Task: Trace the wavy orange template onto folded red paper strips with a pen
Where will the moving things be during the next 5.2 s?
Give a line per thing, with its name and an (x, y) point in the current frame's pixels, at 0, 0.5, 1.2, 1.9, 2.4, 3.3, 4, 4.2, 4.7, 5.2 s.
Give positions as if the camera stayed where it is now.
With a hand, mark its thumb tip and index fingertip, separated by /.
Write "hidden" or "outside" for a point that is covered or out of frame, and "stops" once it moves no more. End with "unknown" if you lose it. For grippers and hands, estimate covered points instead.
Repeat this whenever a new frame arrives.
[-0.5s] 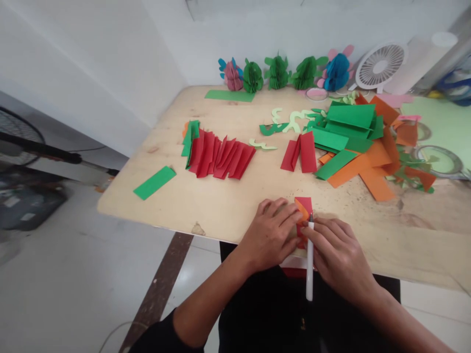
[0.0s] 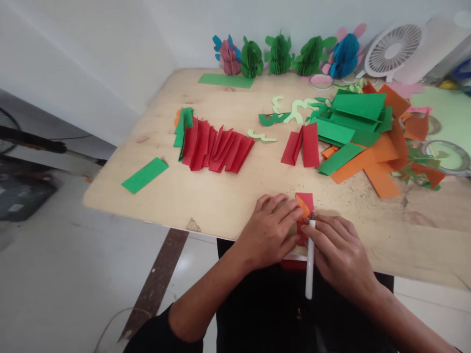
white pen: (311, 258) (350, 265) (341, 207) (337, 209) (346, 225) (353, 243) (357, 244) (357, 241) (357, 243) (365, 253)
left hand: (301, 236)/(304, 215) (300, 236)/(304, 216) (299, 235)/(304, 213) (299, 234)/(305, 210) (299, 235)/(303, 213) (300, 235)/(306, 218) (299, 236)/(305, 219) (300, 236)/(306, 219) (300, 235)/(306, 222) (300, 236)/(306, 224)
right hand: (316, 240)/(300, 230) (320, 233)/(309, 223) (307, 198)/(304, 196) (305, 200)/(302, 198) (314, 211)/(310, 209) (321, 224)/(318, 220) (321, 227)/(318, 225) (321, 226)/(318, 225) (322, 227)/(318, 227) (328, 233)/(324, 232)

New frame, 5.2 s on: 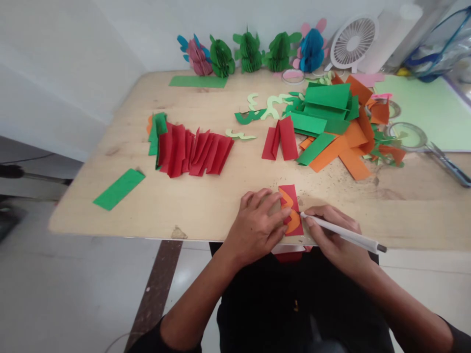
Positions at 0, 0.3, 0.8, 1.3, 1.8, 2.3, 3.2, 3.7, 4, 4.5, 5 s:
white pen: (342, 231) (343, 235) (346, 242) (335, 251) (331, 257) (330, 255) (330, 265) (330, 266) stops
right hand: (309, 218)/(306, 219) (310, 220)/(306, 220) (313, 225)/(309, 227) (307, 231)/(298, 220) (305, 231)/(298, 221) (306, 231)/(299, 221) (305, 237)/(296, 228) (306, 238)/(294, 227) (306, 239)/(294, 228) stops

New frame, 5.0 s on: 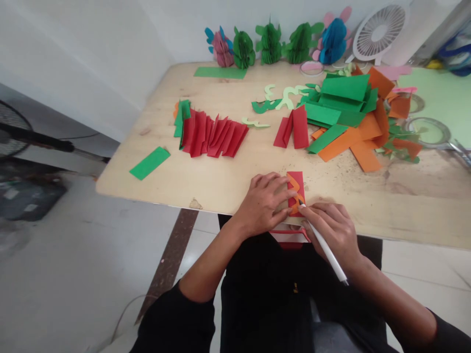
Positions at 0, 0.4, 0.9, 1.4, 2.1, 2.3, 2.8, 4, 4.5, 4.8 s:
white pen: (325, 245) (324, 244) (342, 234) (333, 233) (340, 230) (344, 229) (350, 223) (349, 224) (352, 218) (348, 216)
right hand: (306, 222)/(298, 210) (306, 222)/(297, 210) (305, 221)/(300, 219) (299, 220)/(296, 220) (306, 218)/(303, 220) (308, 215)/(306, 217) (315, 208)/(313, 211) (316, 206)/(311, 202) stops

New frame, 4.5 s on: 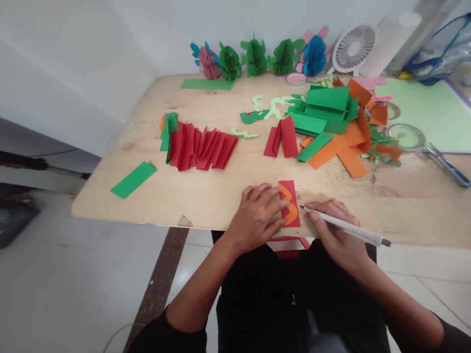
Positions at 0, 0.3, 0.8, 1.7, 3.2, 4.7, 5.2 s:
white pen: (345, 227) (341, 224) (341, 226) (335, 235) (317, 256) (321, 200) (319, 200)
right hand: (311, 215)/(305, 212) (308, 214)/(303, 214) (308, 216)/(304, 217) (304, 218)/(297, 210) (298, 227)/(291, 218) (288, 197)/(287, 197) (287, 198)/(286, 199)

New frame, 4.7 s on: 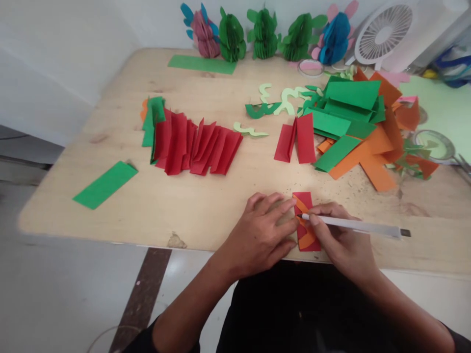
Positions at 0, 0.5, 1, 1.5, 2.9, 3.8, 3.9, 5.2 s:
white pen: (355, 226) (352, 226) (354, 226) (359, 224) (346, 218) (374, 237) (381, 245) (347, 285)
left hand: (295, 241)/(299, 224) (295, 240)/(300, 223) (295, 240)/(299, 224) (295, 240)/(298, 226) (294, 241)/(296, 227) (295, 245)/(299, 228) (295, 246)/(298, 228) (296, 266)/(301, 246)
right hand: (310, 217)/(308, 216) (309, 218)/(306, 218) (310, 217)/(308, 216) (315, 215)/(314, 215) (307, 209)/(306, 209) (324, 222)/(320, 218) (330, 227)/(324, 221) (318, 248)/(307, 237)

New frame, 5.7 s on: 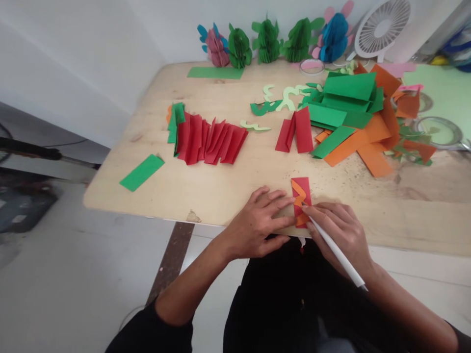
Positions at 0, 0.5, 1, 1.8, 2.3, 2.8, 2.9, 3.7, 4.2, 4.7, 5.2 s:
white pen: (337, 252) (355, 238) (343, 221) (346, 225) (352, 229) (352, 229) (352, 229) (355, 230) (356, 232) (352, 232) (351, 232)
right hand: (310, 222)/(300, 211) (317, 219)/(306, 210) (307, 211)/(303, 209) (310, 212)/(307, 211) (314, 215)/(312, 215) (314, 215)/(312, 216) (314, 215)/(312, 216) (315, 215)/(313, 217) (315, 216)/(314, 220) stops

